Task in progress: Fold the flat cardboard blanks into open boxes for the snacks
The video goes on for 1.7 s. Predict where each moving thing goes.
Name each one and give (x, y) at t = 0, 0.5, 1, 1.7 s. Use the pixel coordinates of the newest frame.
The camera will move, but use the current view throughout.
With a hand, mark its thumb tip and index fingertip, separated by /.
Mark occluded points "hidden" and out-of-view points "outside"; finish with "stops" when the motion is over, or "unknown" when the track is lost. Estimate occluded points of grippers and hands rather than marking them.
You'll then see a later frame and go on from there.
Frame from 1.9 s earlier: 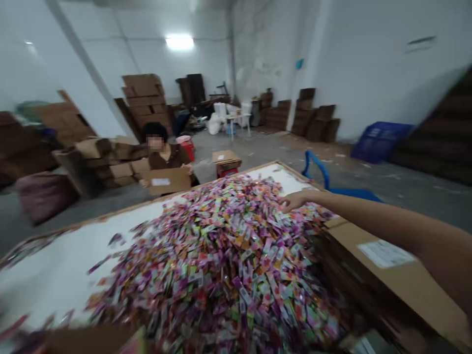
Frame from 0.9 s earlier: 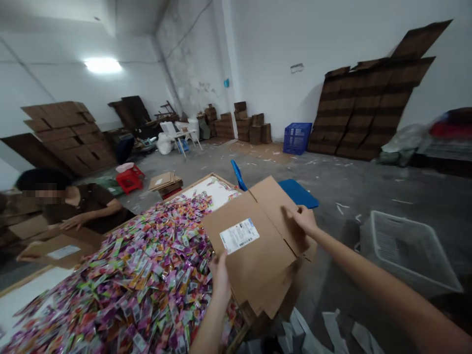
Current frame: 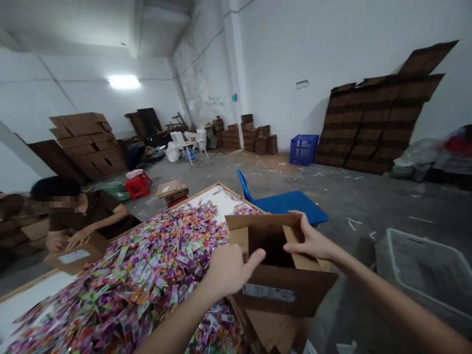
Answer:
brown cardboard box with white label: (279, 267) (276, 258) (277, 268) (270, 259)
left hand: (260, 244)/(246, 268) (266, 241)/(267, 239) (295, 225)/(287, 230) (280, 245)/(278, 228)
right hand: (285, 240)/(286, 210) (264, 282)/(268, 248) (263, 306)/(273, 287) (258, 282)/(268, 276)

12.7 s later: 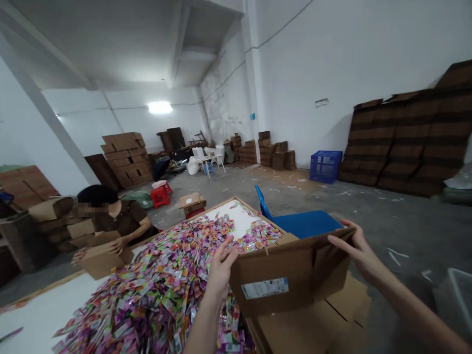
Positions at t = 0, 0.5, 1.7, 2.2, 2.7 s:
brown cardboard box with white label: (289, 270) (294, 283) (301, 286) (288, 287) (290, 287)
left hand: (241, 246)/(236, 238) (296, 258)/(273, 273) (301, 260)/(277, 245) (292, 268)/(279, 246) (301, 272)/(284, 251)
right hand: (329, 234)/(337, 220) (294, 249)/(306, 224) unknown

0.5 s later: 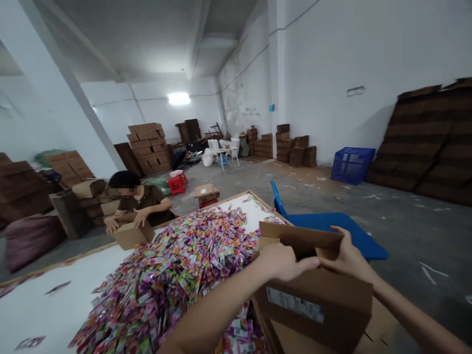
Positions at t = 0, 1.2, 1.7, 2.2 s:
left hand: (319, 261)/(290, 271) (322, 263)/(295, 244) (312, 270)/(297, 245) (321, 275)/(302, 251)

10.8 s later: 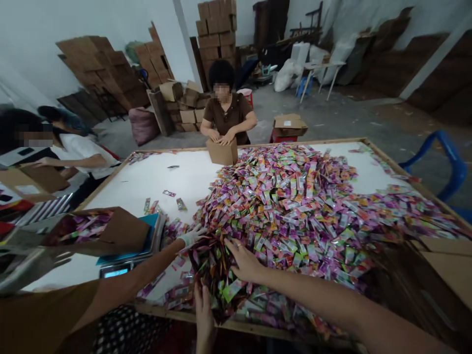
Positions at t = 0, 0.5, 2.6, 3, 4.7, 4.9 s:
left hand: (201, 285)/(195, 278) (229, 286)/(210, 268) outside/(438, 293) unknown
right hand: (231, 269)/(224, 240) (243, 234)/(237, 234) outside outside outside outside

